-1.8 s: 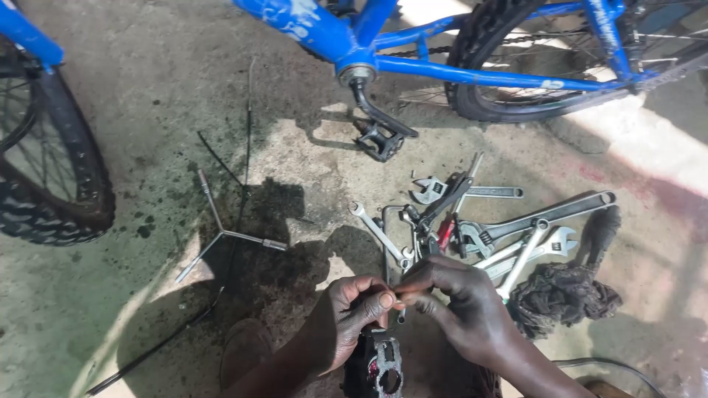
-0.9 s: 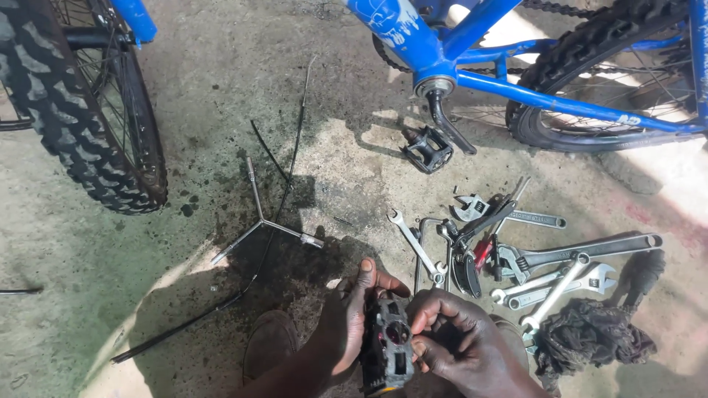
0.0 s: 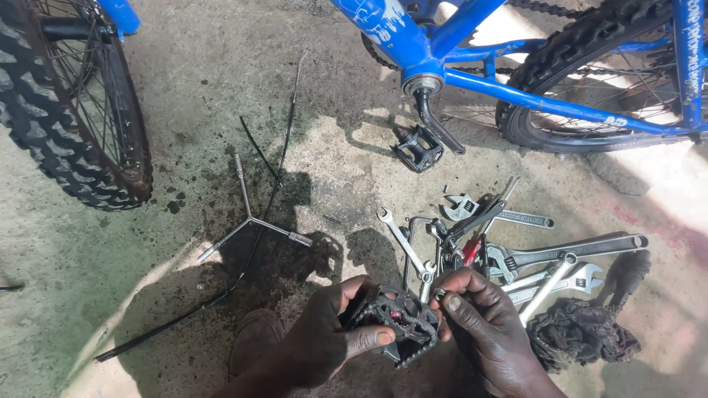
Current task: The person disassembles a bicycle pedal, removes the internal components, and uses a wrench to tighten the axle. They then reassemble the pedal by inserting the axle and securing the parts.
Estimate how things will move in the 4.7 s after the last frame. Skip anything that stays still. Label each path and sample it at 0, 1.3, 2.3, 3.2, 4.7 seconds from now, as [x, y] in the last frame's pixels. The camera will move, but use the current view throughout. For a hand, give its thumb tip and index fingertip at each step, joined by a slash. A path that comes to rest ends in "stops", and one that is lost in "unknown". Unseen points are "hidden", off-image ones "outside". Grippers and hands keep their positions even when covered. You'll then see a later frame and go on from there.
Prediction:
black bicycle pedal body: [395, 324] [395, 309] [401, 317] [403, 332] [393, 331]
small metal cone nut: [439, 294] [440, 316] [438, 294] [432, 301] hidden
left hand: [386, 343]/[389, 314] [403, 334]/[406, 291] [410, 347]/[396, 313] [398, 345]/[410, 314] [387, 348]/[395, 327]
right hand: [446, 301]/[443, 297] [439, 322]/[443, 325] [445, 307]/[432, 288] [439, 319]/[432, 298] [416, 357]/[402, 327]

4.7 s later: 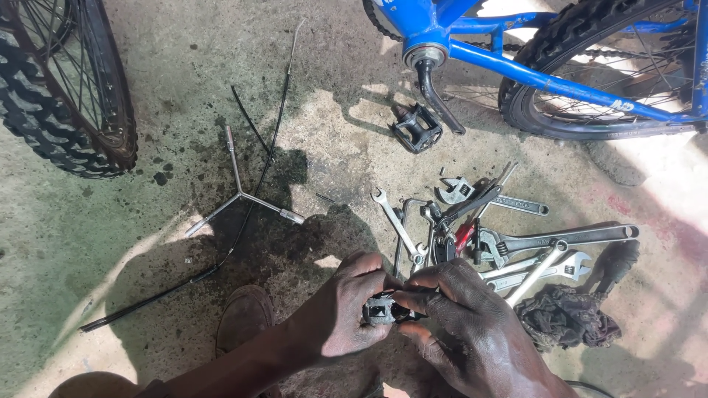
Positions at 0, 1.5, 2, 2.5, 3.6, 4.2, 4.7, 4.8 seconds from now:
black bicycle pedal body: [389, 310] [338, 281] [263, 270] [276, 276] [306, 261] [309, 265] stops
short thin metal pin: [325, 198] [325, 198] [325, 198] hidden [321, 282] [317, 282] stops
left hand: [383, 325]/[392, 305] [345, 300]/[344, 281] [270, 288]/[274, 262] [276, 289]/[280, 263] [308, 283]/[304, 246] [315, 282]/[307, 248] stops
right hand: [414, 335]/[400, 305] [468, 278]/[467, 273] [353, 211]/[359, 208] [345, 193]/[341, 200] [329, 297]/[332, 303] [324, 291]/[329, 302] stops

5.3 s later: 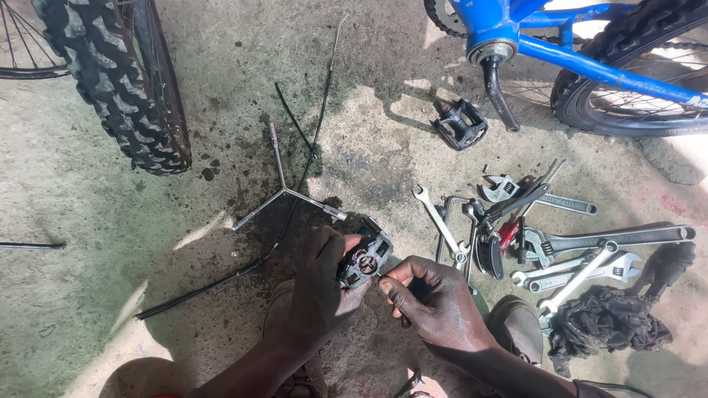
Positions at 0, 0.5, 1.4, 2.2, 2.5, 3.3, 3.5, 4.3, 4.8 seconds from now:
left hand: [367, 275]/[363, 244] [368, 272]/[365, 243] [373, 277]/[367, 244] [363, 270]/[367, 243] [361, 267]/[365, 240] [351, 264]/[364, 236] [354, 260]/[365, 236] [359, 268]/[366, 238] [355, 271]/[366, 239]

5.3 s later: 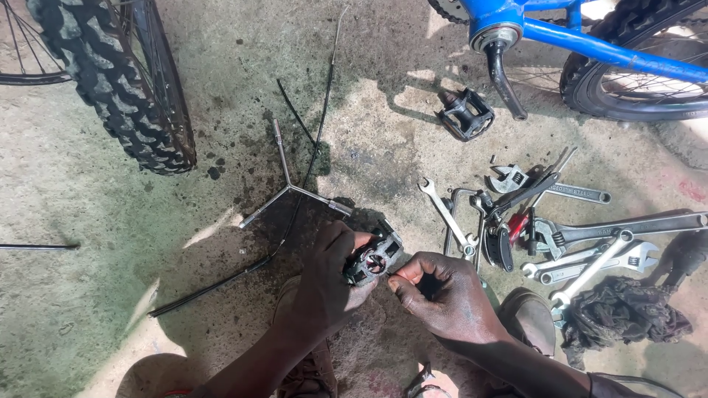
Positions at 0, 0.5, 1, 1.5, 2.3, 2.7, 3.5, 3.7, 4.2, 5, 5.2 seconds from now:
black bicycle pedal body: [374, 259] [376, 260] [358, 244] [426, 266] [471, 354] [395, 299] [395, 286] [399, 287] [417, 278] [431, 264] [431, 264]
small metal cone nut: hidden hidden hidden hidden hidden [468, 266] [445, 270] [435, 281] hidden hidden hidden
short thin metal pin: [386, 272] [387, 273] hidden hidden hidden [420, 284] stops
left hand: [373, 272]/[373, 241] [378, 272]/[377, 242] [367, 259]/[360, 233] [435, 294]/[426, 273] [450, 363]/[470, 337] [396, 317]/[415, 287] [399, 305]/[402, 275] [407, 306]/[407, 273] [428, 309]/[407, 242] [420, 281]/[414, 275] [420, 281]/[423, 272]
right hand: [394, 287]/[399, 293] [396, 286]/[402, 293] [424, 304]/[430, 297] [447, 286]/[445, 266] [484, 239]/[430, 264] [467, 272]/[460, 260] [450, 272]/[440, 266] [453, 286]/[444, 284] [432, 299]/[418, 285] [447, 285]/[452, 287] [447, 284]/[447, 282]

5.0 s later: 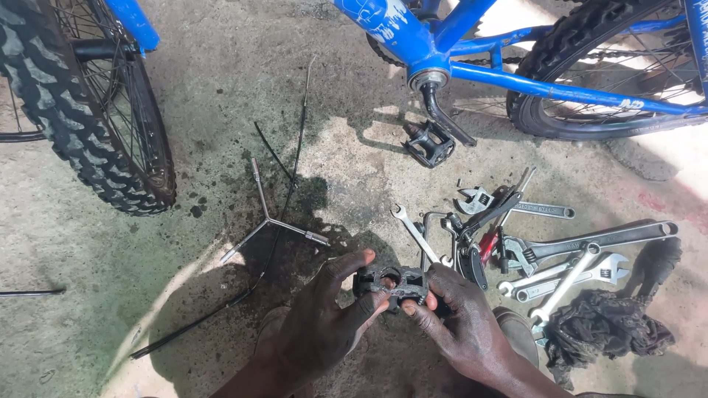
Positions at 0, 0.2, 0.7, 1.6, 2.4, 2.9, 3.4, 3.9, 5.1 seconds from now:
black bicycle pedal body: [391, 286] [391, 287] [393, 299] [398, 310] [403, 315] [391, 299] [314, 278] [322, 284] [351, 273]
dark steel pedal axle: [503, 254] [503, 254] [503, 254] [503, 254] [503, 254] [503, 254] hidden hidden [410, 288]
left hand: [382, 304]/[372, 298] [382, 304]/[378, 294] [388, 323]/[384, 298] [385, 323]/[387, 314] [381, 325]/[391, 312] [376, 322]/[369, 309] [297, 283]/[292, 275] [303, 286]/[302, 276] [333, 271]/[335, 268]
right hand: [407, 306]/[414, 308] [408, 306]/[410, 304] [414, 309]/[407, 288] [417, 312]/[410, 293] [418, 312]/[411, 291] [400, 321]/[402, 286] [528, 253]/[531, 245] [515, 247]/[516, 247] [440, 315]/[446, 300]

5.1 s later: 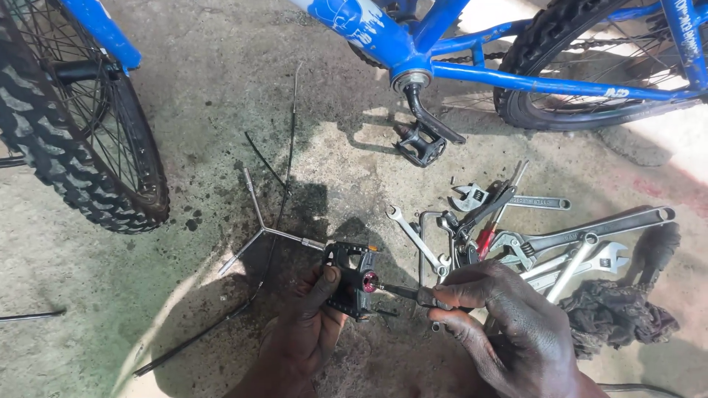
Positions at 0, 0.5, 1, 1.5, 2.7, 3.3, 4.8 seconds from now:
black bicycle pedal body: [348, 279] [357, 283] [365, 289] [367, 288] stops
left hand: [331, 278]/[333, 274] [338, 280]/[336, 275] [347, 285]/[342, 283] stops
right hand: [438, 320]/[443, 304] [434, 322]/[438, 302] [419, 329]/[423, 310] [414, 330]/[425, 315] [418, 323]/[437, 324] [422, 326]/[432, 312] [419, 318]/[444, 326]

